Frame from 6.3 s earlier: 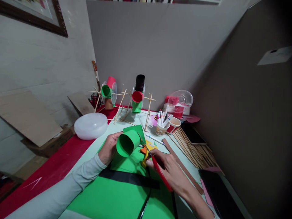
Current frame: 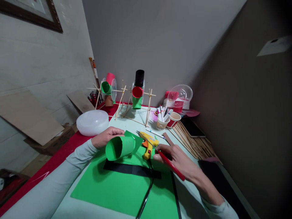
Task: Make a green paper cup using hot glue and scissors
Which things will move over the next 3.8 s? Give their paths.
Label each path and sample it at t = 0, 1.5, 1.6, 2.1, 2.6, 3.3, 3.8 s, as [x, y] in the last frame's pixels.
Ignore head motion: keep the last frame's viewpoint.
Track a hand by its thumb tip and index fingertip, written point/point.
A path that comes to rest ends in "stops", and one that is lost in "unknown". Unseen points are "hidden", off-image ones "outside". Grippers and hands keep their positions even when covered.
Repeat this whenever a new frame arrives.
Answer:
green paper cup: hidden [139, 145] [139, 144] [130, 127] [128, 127] [125, 126] [123, 126]
red-handled scissors: [166, 160] [166, 147] [166, 146] [160, 156] [156, 158] [161, 154] [159, 154]
right hand: [151, 155]/[162, 161] [153, 144]/[159, 139] [154, 143]/[159, 138] [150, 148]/[153, 147] [147, 151]/[150, 154] [152, 150]/[153, 158] [156, 150]/[159, 169]

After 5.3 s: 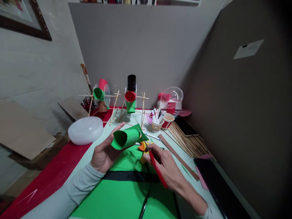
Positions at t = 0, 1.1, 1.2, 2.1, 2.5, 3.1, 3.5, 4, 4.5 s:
green paper cup: [126, 138] [127, 139] [127, 139] [124, 140] [124, 140] [122, 142] [123, 142] [123, 143] [114, 141]
left hand: [115, 132]/[123, 124] [116, 133]/[124, 124] [116, 132]/[124, 124] [114, 134]/[123, 122] [114, 134]/[124, 121] [111, 135]/[121, 121] [113, 138]/[123, 122] [114, 142]/[125, 122] [102, 131]/[124, 123]
right hand: [143, 154]/[146, 157] [144, 153]/[148, 159] [144, 153]/[148, 159] [146, 155]/[148, 161] [145, 155]/[149, 162] [146, 157]/[150, 163] [144, 158]/[151, 163] [145, 157]/[148, 162] [143, 166]/[151, 167]

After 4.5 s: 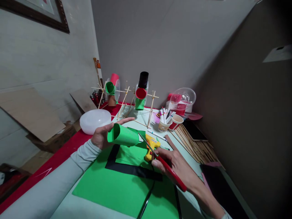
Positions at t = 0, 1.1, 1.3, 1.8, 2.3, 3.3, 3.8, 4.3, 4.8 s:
green paper cup: [124, 135] [127, 134] [127, 136] [129, 132] [130, 133] [128, 133] [140, 136] [148, 144] [148, 146]
red-handled scissors: [162, 161] [166, 151] [168, 150] [164, 159] [162, 163] [167, 153] [168, 145] stops
left hand: [114, 123]/[133, 119] [126, 126]/[130, 122] [129, 128]/[129, 124] [140, 135]/[138, 119] [137, 130]/[142, 119] [130, 136]/[130, 129] [133, 136]/[133, 136] [138, 147]/[144, 150] [142, 158]/[142, 125]
right hand: [149, 162]/[157, 165] [162, 146]/[158, 156] [167, 142]/[158, 151] [168, 149]/[152, 162] [165, 154]/[149, 172] [168, 146]/[155, 156] [160, 145]/[160, 143] [157, 146]/[162, 140] [158, 145]/[162, 140]

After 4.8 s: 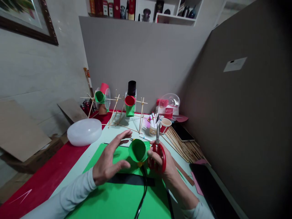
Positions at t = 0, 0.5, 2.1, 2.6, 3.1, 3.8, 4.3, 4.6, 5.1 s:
green paper cup: [138, 151] [133, 156] [118, 144] stops
red-handled scissors: [158, 148] [155, 152] [143, 172] [142, 171] [142, 171] [143, 172] [144, 170] [145, 171] [147, 171]
left hand: [130, 163]/[130, 131] [141, 168]/[138, 145] [133, 151]/[132, 143] [133, 152]/[129, 148] [134, 150]/[129, 149] [133, 151]/[130, 148] [133, 153]/[129, 150] [133, 151]/[128, 148] [130, 151]/[124, 135]
right hand: [147, 149]/[152, 144] [144, 151]/[148, 147] [133, 168]/[136, 164] [134, 166]/[135, 162] [134, 167]/[136, 163] [134, 166]/[136, 163] [136, 162]/[137, 164] [136, 163]/[138, 165] [137, 162]/[140, 165]

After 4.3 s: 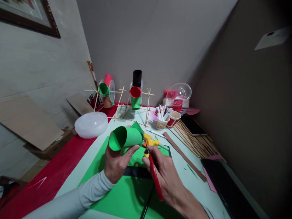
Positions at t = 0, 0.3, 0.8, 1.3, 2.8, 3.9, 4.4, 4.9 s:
green paper cup: [125, 138] [125, 138] [124, 136] [123, 132] [121, 131] [114, 123] [123, 144] [125, 147]
red-handled scissors: [152, 165] [153, 166] [155, 166] [156, 166] [158, 165] [156, 162] [153, 165] [154, 167]
left hand: [140, 147]/[135, 144] [140, 145]/[134, 141] [137, 145]/[129, 128] [133, 143]/[130, 124] [129, 142]/[130, 122] [126, 133]/[124, 128] [135, 149]/[124, 128] [139, 153]/[131, 129]
right hand: [143, 157]/[144, 158] [144, 157]/[145, 159] [144, 156]/[147, 160] [146, 157]/[150, 163] [147, 157]/[152, 164] [145, 161]/[146, 162] [140, 166]/[145, 165] [142, 165]/[145, 162]

